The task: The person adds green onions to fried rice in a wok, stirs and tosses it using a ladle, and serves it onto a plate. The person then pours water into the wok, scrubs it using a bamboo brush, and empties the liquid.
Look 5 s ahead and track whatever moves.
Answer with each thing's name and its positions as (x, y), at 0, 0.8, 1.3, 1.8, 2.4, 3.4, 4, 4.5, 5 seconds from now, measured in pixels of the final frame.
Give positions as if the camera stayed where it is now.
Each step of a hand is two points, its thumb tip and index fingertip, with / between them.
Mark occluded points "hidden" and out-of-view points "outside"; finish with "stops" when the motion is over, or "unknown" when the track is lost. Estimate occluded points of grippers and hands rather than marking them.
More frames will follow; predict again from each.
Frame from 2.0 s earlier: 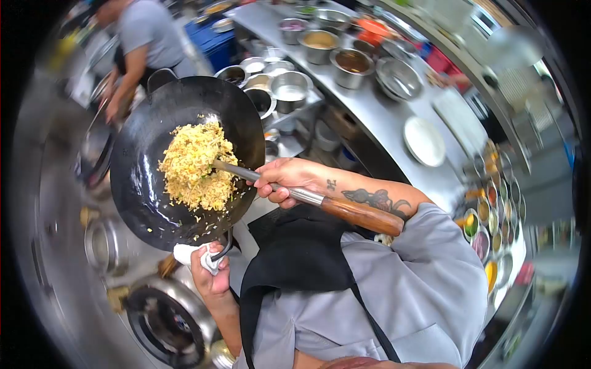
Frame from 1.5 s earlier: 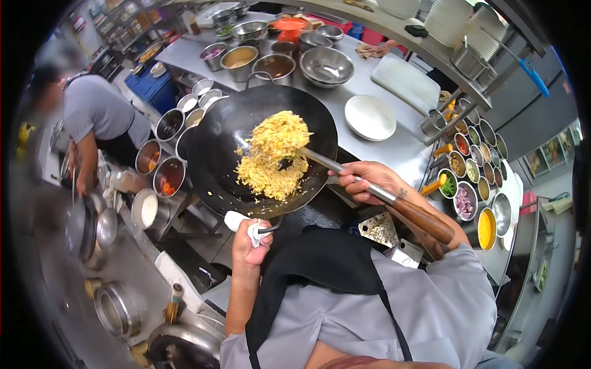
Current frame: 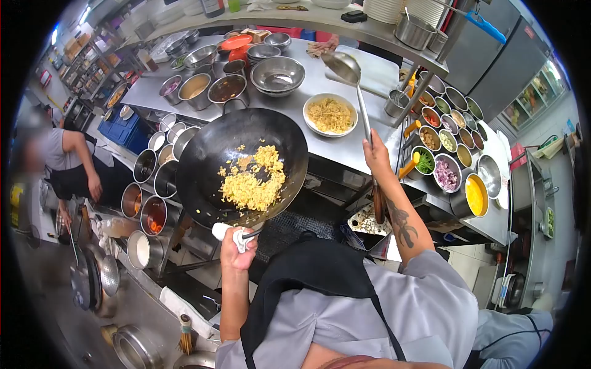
black wok: (242, 168) (234, 172) (236, 176) (251, 182) (247, 152) (258, 98) (271, 85) (263, 79) (261, 72)
steel ladle with wooden handle: (365, 125) (313, 183) (314, 181) (312, 224) (370, 150) (368, 123) (305, 105) (308, 92) (321, 93)
small white cloth: (232, 234) (232, 236) (231, 240) (238, 242) (237, 227) (244, 165) (257, 144) (253, 136) (254, 127)
left hand: (237, 226)/(240, 230) (235, 228)/(240, 230) (235, 230)/(240, 231) (246, 238)/(249, 240) (243, 221)/(246, 221) (252, 158)/(253, 159) (268, 141)/(269, 141) (263, 131)/(264, 133) (263, 121)/(265, 123)
right hand: (365, 141)/(370, 130) (324, 205)/(324, 191) (323, 199)/(321, 187) (310, 215)/(300, 222) (369, 153)/(366, 153) (373, 144)/(376, 131) (313, 117)/(311, 103) (321, 105)/(318, 92) (337, 109)/(335, 96)

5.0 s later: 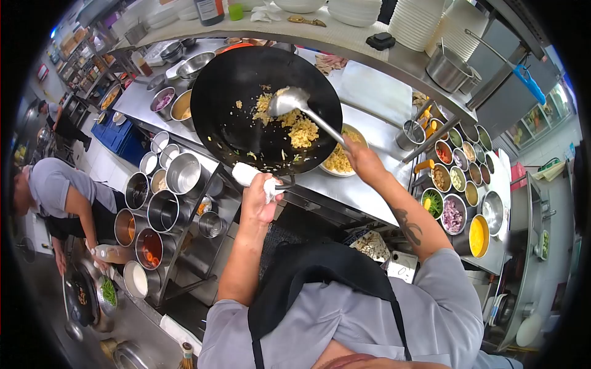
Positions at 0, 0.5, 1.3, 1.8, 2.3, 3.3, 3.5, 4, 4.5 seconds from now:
black wok: (266, 111) (268, 106) (267, 106) (267, 110) (269, 111) (155, 316) (167, 358) outside outside
steel ladle with wooden handle: (334, 135) (346, 136) (377, 138) (407, 157) (392, 157) (193, 303) (186, 338) outside outside
small white cloth: (257, 180) (259, 172) (259, 173) (261, 179) (264, 185) outside outside outside outside
left hand: (267, 174)/(269, 176) (269, 166)/(271, 168) (267, 165)/(270, 166) (268, 171)/(271, 172) (273, 177)/(276, 179) (208, 368)/(209, 364) outside outside outside
right hand: (352, 156)/(350, 139) (363, 155)/(360, 138) (395, 157)/(387, 139) (424, 176)/(419, 159) (408, 174)/(404, 159) (225, 287)/(198, 288) (207, 321)/(190, 325) (190, 346)/(183, 348) (192, 355)/(188, 355)

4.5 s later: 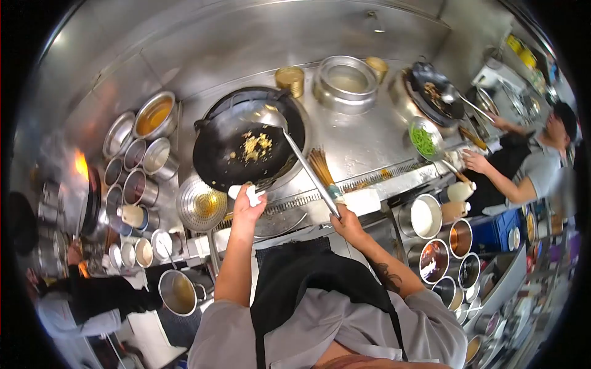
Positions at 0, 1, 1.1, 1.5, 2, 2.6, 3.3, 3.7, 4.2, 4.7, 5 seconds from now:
steel ladle with wooden handle: (305, 166) (300, 70) (286, 80) (339, 67) (410, 66) (420, 63) (419, 65) (421, 67) (382, 83) (362, 85) (354, 78)
small white cloth: (246, 194) (233, 289) (242, 310) (240, 293) (238, 272) hidden hidden (248, 277) (251, 283) (253, 296) (233, 248)
steel swivel faucet: (377, 22) (377, 22) (377, 22) (377, 22) (391, 18) (386, 16) stops
left hand: (251, 184)/(251, 186) (240, 284)/(239, 286) (250, 301)/(248, 303) (257, 291)/(253, 292) (246, 264)/(242, 265) (256, 261)/(250, 261) (260, 265)/(254, 264) (262, 268)/(255, 267) (263, 276)/(255, 276) (262, 292)/(254, 292) (242, 249)/(230, 242)
right hand: (332, 216)/(335, 209) (294, 63)/(299, 64) (283, 76)/(286, 75) (346, 91)/(347, 81) (408, 83)/(408, 84) (416, 84)/(415, 82) (413, 81)/(413, 81) (410, 92)/(410, 89) (382, 97)/(383, 98) (364, 82)/(365, 83) (369, 77)/(362, 79)

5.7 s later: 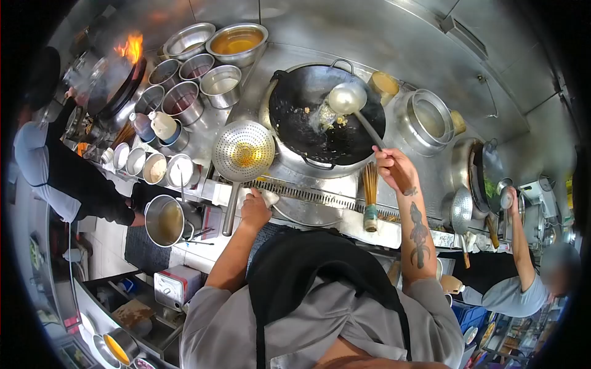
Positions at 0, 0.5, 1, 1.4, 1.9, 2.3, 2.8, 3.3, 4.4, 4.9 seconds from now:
steel ladle with wooden handle: (369, 131) (394, 130) (396, 156) (452, 143) (450, 136) (436, 129) (369, 138) (448, 131) (432, 127) (368, 145)
perforated steel strainer: (243, 151) (244, 152) (244, 150) (241, 142) (308, 108) (324, 114) (320, 120) (331, 115) (328, 117) (322, 118)
left hand: (268, 210)/(251, 188) (230, 214)/(218, 200) (241, 213)/(240, 211) (249, 226)/(245, 219) (294, 182)/(291, 178) (302, 153)/(300, 156) (274, 159)/(267, 148) (224, 199)/(222, 203) (290, 161)/(288, 147) (288, 159)/(281, 151)
right hand: (388, 150)/(378, 149) (392, 175)/(397, 163) (393, 190)/(397, 182) (446, 157)/(447, 156) (453, 139)/(454, 142) (450, 145)/(440, 139) (379, 168)/(373, 162) (447, 150)/(446, 149) (449, 145)/(438, 138) (376, 170)/(370, 166)

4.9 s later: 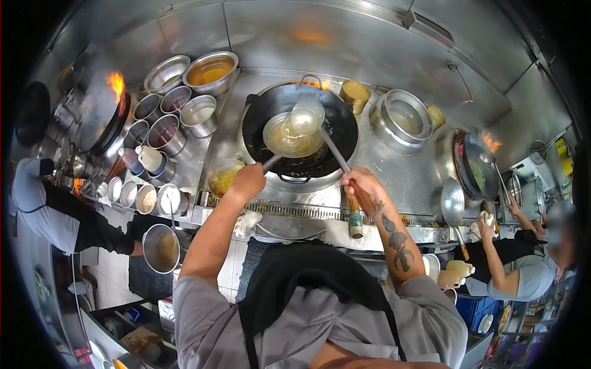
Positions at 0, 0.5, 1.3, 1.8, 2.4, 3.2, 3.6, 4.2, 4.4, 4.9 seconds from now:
steel ladle with wooden handle: (335, 154) (328, 167) (332, 169) (343, 176) (351, 165) (344, 176) (339, 177) (338, 175) (331, 165) (316, 167)
perforated steel strainer: (293, 135) (294, 136) (298, 136) (300, 137) (287, 110) (294, 126) (297, 123) (297, 133) (301, 134) (302, 134)
left hand: (263, 178)/(257, 171) (260, 176)/(256, 170) (265, 175)/(260, 179) (266, 177)/(262, 180) (248, 147)/(244, 140) (262, 171)/(253, 165) (264, 169)/(255, 161) (266, 174)/(261, 175) (269, 172)/(265, 177) (273, 174)/(269, 178)
right hand: (346, 176)/(341, 174) (333, 189)/(332, 191) (341, 198)/(340, 198) (351, 208)/(350, 206) (356, 200)/(356, 187) (356, 206)/(353, 199) (347, 206)/(343, 203) (345, 192)/(345, 195) (333, 185)/(333, 186) (322, 190)/(322, 191)

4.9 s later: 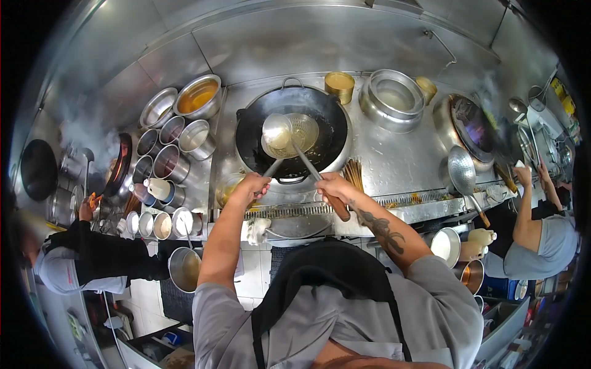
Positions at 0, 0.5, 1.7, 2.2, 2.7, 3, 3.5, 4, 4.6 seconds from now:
steel ladle with wooden handle: (307, 164) (314, 167) (311, 172) (317, 169) (316, 169) (326, 164) (327, 165) (334, 159) (326, 169)
perforated steel strainer: (291, 136) (293, 138) (292, 136) (292, 135) (292, 136) (294, 137) (294, 136) (276, 122) (291, 136)
left hand: (270, 180)/(268, 183) (267, 181)/(266, 184) (266, 180)/(265, 182) (266, 180)/(265, 182) (266, 180)/(264, 182) (270, 180)/(267, 183) (270, 178)/(269, 180) (253, 170)/(248, 171) (270, 178)/(268, 180)
right hand: (317, 185)/(318, 186) (327, 188)/(326, 185) (332, 195)/(326, 184) (325, 185)/(325, 188) (334, 190)/(329, 183) (333, 182)/(334, 181) (338, 186)/(339, 186) (346, 184)/(345, 171) (354, 195)/(352, 186)

